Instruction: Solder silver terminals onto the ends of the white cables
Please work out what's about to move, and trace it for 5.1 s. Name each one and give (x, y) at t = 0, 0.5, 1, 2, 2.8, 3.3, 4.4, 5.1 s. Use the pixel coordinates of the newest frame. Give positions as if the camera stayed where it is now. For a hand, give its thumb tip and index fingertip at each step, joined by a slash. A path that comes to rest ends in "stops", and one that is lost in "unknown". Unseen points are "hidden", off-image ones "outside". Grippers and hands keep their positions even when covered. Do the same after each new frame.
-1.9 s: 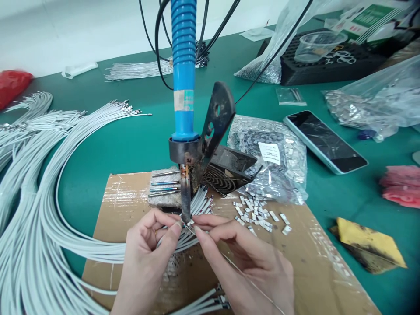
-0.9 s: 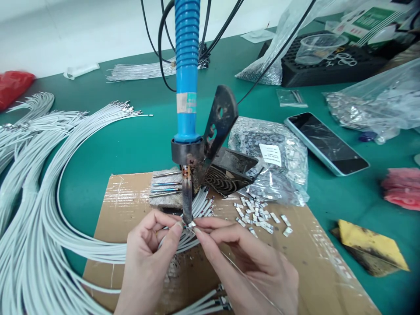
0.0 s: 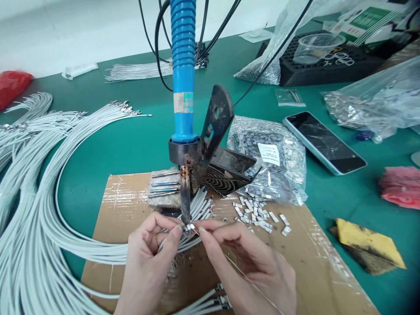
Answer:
white cable with silver terminal: (169, 231) (169, 233) (172, 237) (168, 234) (169, 253) (175, 248) (150, 241) (155, 236)
yellow sponge: (369, 244) (369, 244) (369, 244) (369, 244) (369, 244) (369, 244) (182, 245) (182, 238)
thin solder wire: (247, 277) (259, 278) (238, 277) (250, 276) outside outside (252, 276) (250, 279)
left hand: (189, 225)/(178, 235) (187, 224)/(178, 240) (185, 229)/(181, 245) (181, 227)/(177, 240) (192, 240)/(186, 251) (188, 243)/(181, 253) (174, 235)/(172, 224) (175, 227)/(173, 221)
right hand: (201, 232)/(208, 253) (212, 225)/(208, 232) (207, 245)/(190, 242) (257, 236)/(236, 240) (209, 249)/(192, 248) outside/(354, 247) (198, 233)/(211, 244) (199, 234)/(210, 242)

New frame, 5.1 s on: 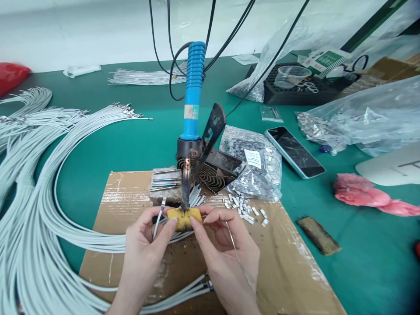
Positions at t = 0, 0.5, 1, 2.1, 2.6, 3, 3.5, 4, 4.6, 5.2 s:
white cable with silver terminal: (157, 223) (160, 226) (169, 219) (147, 217) (167, 219) (166, 236) (165, 237) (166, 235) (167, 240) (168, 240)
yellow sponge: (184, 219) (184, 226) (274, 223) (188, 227) (314, 222) stops
thin solder wire: (236, 252) (232, 248) hidden (240, 245) (245, 244) (249, 244) (220, 235) (234, 259) (235, 274) (238, 263)
left hand: (175, 216)/(173, 211) (178, 220)/(176, 214) (173, 217)/(167, 225) (149, 219)/(143, 224) (172, 222)/(165, 229) (177, 225)/(173, 235) (183, 227)/(174, 235) (187, 225)/(177, 233) (186, 225)/(180, 239) (193, 234)/(181, 238)
right hand: (195, 221)/(205, 226) (195, 224)/(201, 231) (276, 224)/(298, 237) (197, 224)/(211, 233) unknown

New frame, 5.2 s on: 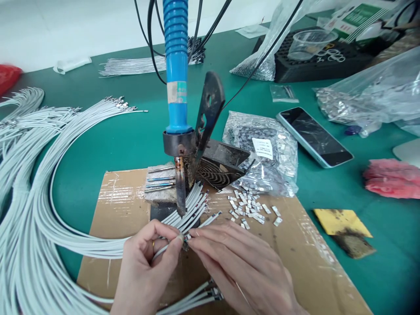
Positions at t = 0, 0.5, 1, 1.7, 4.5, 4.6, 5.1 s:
white cable with silver terminal: (163, 249) (161, 246) (161, 242) (164, 225) (165, 220) stops
thin solder wire: (246, 279) (249, 269) (211, 242) (229, 265) stops
left hand: (191, 241)/(178, 246) (183, 234)/(174, 244) (181, 231)/(173, 240) (184, 219)/(173, 229) (183, 212)/(172, 223) stops
right hand: (201, 241)/(188, 246) (213, 235)/(203, 227) (221, 235)/(220, 259) (205, 233)/(213, 256) (201, 230)/(205, 250) stops

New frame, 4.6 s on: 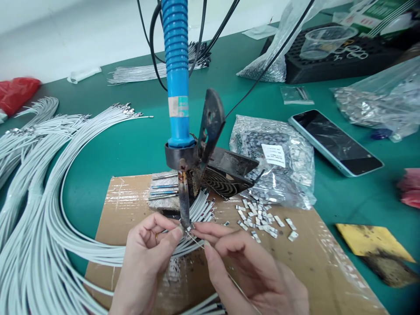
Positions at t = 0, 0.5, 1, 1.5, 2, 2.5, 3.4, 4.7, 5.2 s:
white cable with silver terminal: (168, 231) (168, 231) (168, 231) (167, 232) (167, 232) (167, 238) (187, 280) hidden hidden
thin solder wire: (235, 283) (235, 282) (235, 282) (234, 282) (234, 282) (237, 287) outside (381, 302) (350, 298)
left hand: (187, 224)/(176, 233) (186, 224)/(176, 234) (187, 225)/(176, 234) (187, 225)/(176, 235) (184, 226)/(175, 234) (188, 232)/(176, 242) (196, 283)/(188, 285) unknown
right hand: (206, 244)/(211, 265) (206, 244)/(211, 267) (206, 241)/(211, 267) (206, 242)/(211, 266) (206, 243)/(210, 267) (210, 242)/(214, 268) (204, 260)/(203, 281) outside/(369, 313) (309, 256)/(282, 257)

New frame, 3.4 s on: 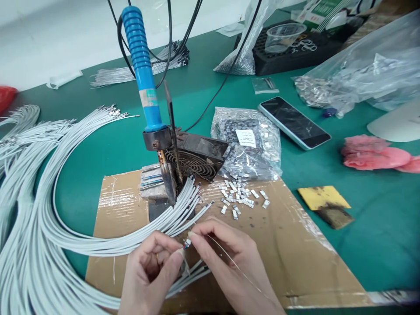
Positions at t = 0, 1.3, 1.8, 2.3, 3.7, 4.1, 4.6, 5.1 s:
thin solder wire: (235, 265) (319, 235) (303, 240) (295, 261) (235, 276) (235, 274) (225, 267) (229, 275)
white cable: hidden hidden (121, 251) (172, 292) (155, 271) stops
small silver terminal: hidden hidden hidden (237, 214) (187, 261) (189, 263) stops
right hand: (191, 231)/(192, 249) (351, 215)/(314, 246) (274, 214)/(257, 221) (234, 213)/(233, 212) (185, 251)/(177, 257) (184, 253)/(179, 258) (185, 252)/(183, 264) (190, 256)/(181, 268)

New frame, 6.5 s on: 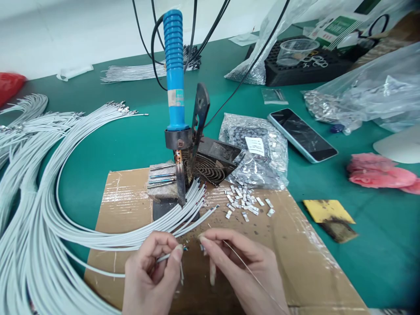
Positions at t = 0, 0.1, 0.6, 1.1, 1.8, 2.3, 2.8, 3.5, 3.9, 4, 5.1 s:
thin solder wire: (248, 270) (249, 270) (242, 272) (243, 269) (216, 228) (227, 249) (224, 241) stops
white cable: (162, 258) (162, 258) (165, 257) (166, 257) (164, 249) (159, 235) (161, 226) (161, 222) stops
small silver terminal: (203, 249) (201, 243) (191, 242) (191, 244) (193, 233) (184, 219) (186, 210) stops
left hand: (187, 243)/(179, 255) (185, 242)/(178, 252) (191, 243)/(182, 253) (187, 244)/(183, 251) (186, 240)/(182, 242) (180, 225)/(176, 227) (181, 215)/(178, 219) (183, 213)/(179, 215) (182, 214)/(179, 215) (181, 212)/(178, 214) (179, 214)/(178, 215)
right hand: (199, 238)/(198, 243) (198, 235)/(199, 242) (192, 236)/(186, 233) (190, 237)/(184, 234) (221, 234)/(208, 212) (211, 226)/(214, 244) (200, 218)/(207, 234) (199, 215)/(208, 232) stops

